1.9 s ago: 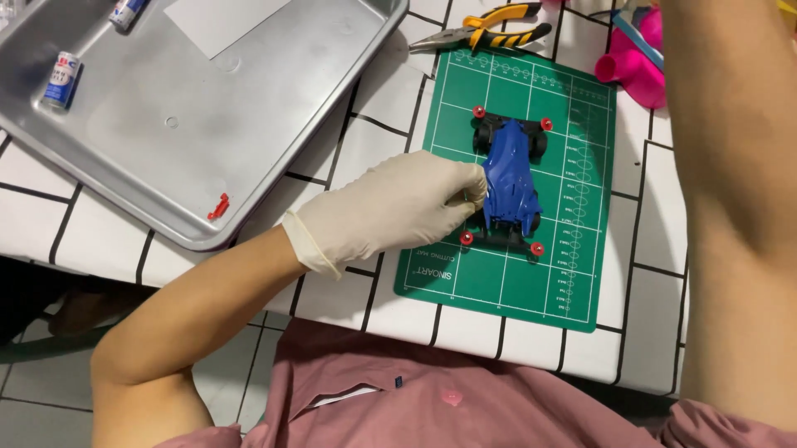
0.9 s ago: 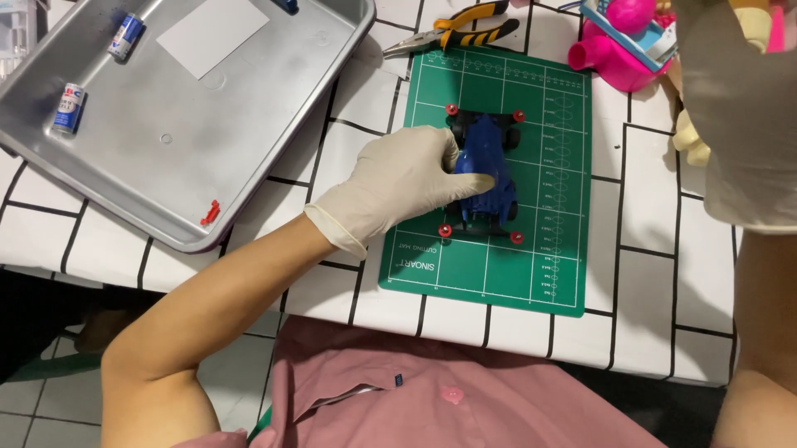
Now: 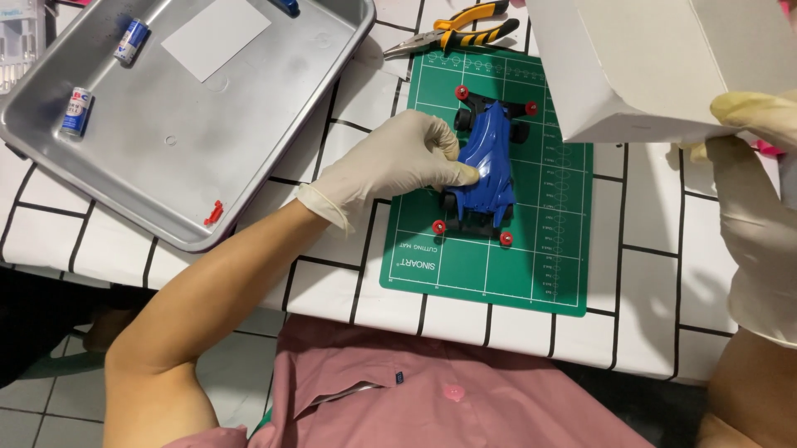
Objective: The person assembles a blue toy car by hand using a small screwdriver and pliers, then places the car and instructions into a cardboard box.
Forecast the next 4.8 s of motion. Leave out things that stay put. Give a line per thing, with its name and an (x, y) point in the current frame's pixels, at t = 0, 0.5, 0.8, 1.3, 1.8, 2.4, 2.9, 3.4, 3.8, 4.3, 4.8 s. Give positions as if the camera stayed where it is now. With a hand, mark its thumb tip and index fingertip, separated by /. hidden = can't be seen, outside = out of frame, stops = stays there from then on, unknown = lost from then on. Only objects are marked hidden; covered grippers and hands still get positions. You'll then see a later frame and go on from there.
blue toy car: (486, 162) (461, 143) (397, 98) (483, 88) (517, 111) (505, 125) (493, 142) (456, 156) (454, 152) (457, 147) (456, 139)
plain cardboard box base: (660, 56) (667, 69) (650, 90) (494, 174) stops
sticker sheet with white back: (215, 35) (215, 35) (215, 35) (215, 35) (215, 35) (215, 35) (215, 35) (215, 35) (221, 37) (235, 35) (244, 33)
left hand: (484, 176)/(441, 173) (453, 149)/(415, 160) (381, 108)/(357, 117) (475, 92)/(421, 111) (513, 117)/(469, 140) (498, 127)/(454, 147) (420, 104)/(401, 119) (213, 22)/(192, 47) (209, 63)/(185, 73) unknown
right hand: (720, 132)/(723, 111) (723, 165)/(716, 155) (685, 212)/(668, 213) (525, 272)/(509, 265) (545, 244)/(568, 19) (508, 228)/(467, 11) (494, 233)/(451, 39) (455, 236)/(411, 70) (456, 227)/(411, 71) (462, 227)/(421, 63) (477, 199)/(453, 37)

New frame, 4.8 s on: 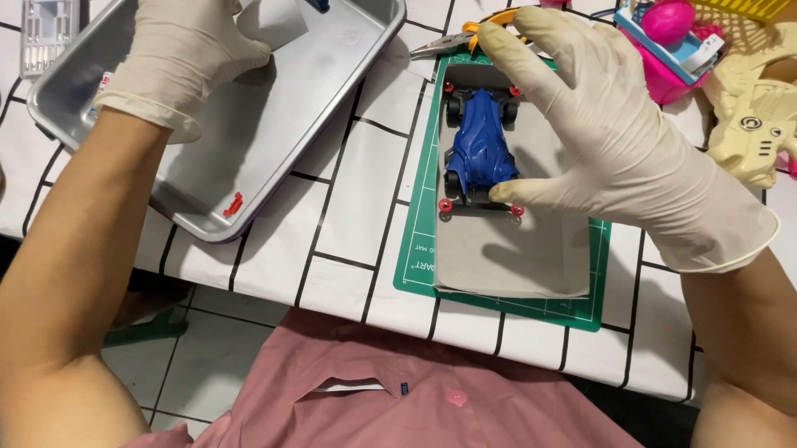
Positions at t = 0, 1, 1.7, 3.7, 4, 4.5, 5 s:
sticker sheet with white back: (274, 22) (555, 209) (511, 237) (495, 238) (495, 238) (495, 238) hidden
printed box lid with race car picture: hidden hidden hidden hidden (655, 9) (685, 120) (574, 151)
left hand: (232, 19)/(200, 3) (496, 178)/(508, 205) (458, 233)/(494, 239) (477, 312)/(446, 262) (486, 271)/(495, 175) (487, 110)/(487, 46) (477, 119)/(478, 40)
right hand: (500, 201)/(491, 35) (601, 252)/(581, 183) (570, 241)/(557, 248) (762, 52)/(785, 52) (713, 115)/(734, 107) (711, 206)/outside (768, 202)/(733, 135)

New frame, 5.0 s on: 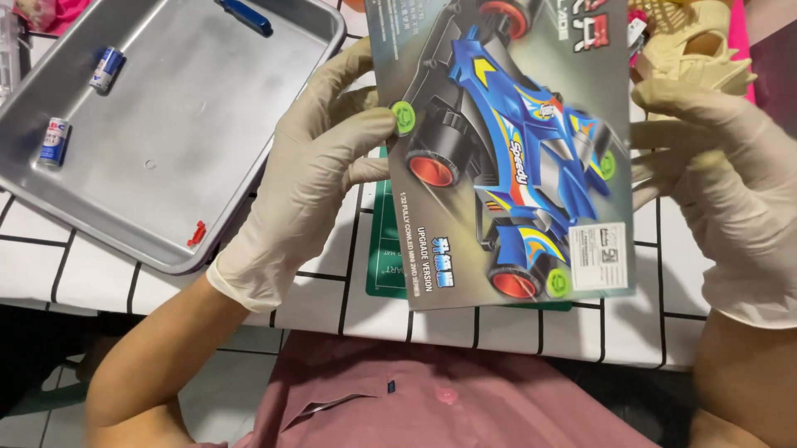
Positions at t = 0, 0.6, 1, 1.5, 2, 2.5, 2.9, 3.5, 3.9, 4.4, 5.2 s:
printed box lid with race car picture: (504, 139) (487, 158) (475, 154) (470, 151) (472, 143) (474, 144) (476, 146) (465, 150) stops
left hand: (400, 119)/(397, 45) (410, 150)/(387, 77) (408, 146)/(384, 82) (405, 132)/(388, 80) (408, 126)/(393, 65) (412, 118)/(396, 61) (416, 121)/(384, 41) (414, 76)/(381, 34) (413, 80)/(387, 32) (445, 113)/(402, 32) (480, 163)/(459, 89)
right hand: (685, 166)/(651, 108) (588, 234)/(578, 152) (567, 226)/(559, 156) (549, 217)/(540, 153) (550, 208)/(543, 143) (551, 200)/(541, 144) (565, 173)/(555, 123) (507, 40)/(506, 61) (512, 49)/(506, 63) (514, 53)/(518, 50) (484, 146)/(492, 66)

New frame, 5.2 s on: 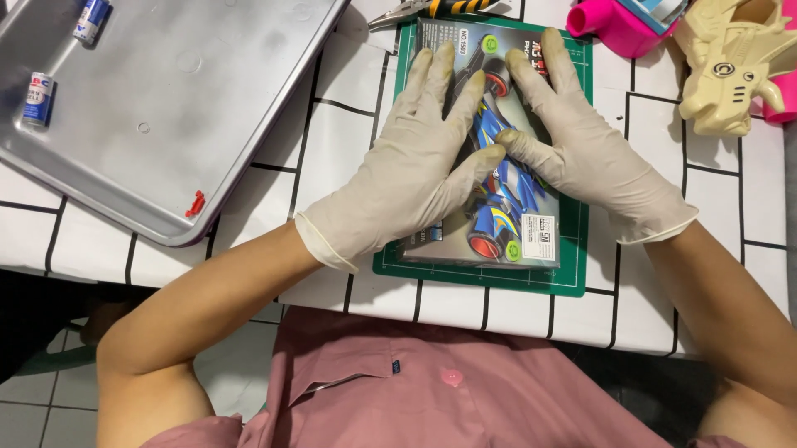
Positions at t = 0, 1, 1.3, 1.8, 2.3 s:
printed box lid with race car picture: (483, 143) (485, 141) (481, 139) (481, 126) (482, 107)
left hand: (497, 152)/(480, 74) (478, 123)/(453, 49) (466, 106)/(448, 47) (449, 93)/(431, 41) (451, 83)/(436, 33)
right hand: (502, 135)/(514, 50) (509, 125)/(525, 48) (526, 110)/(549, 39) (545, 108)/(555, 50) (545, 106)/(544, 50)

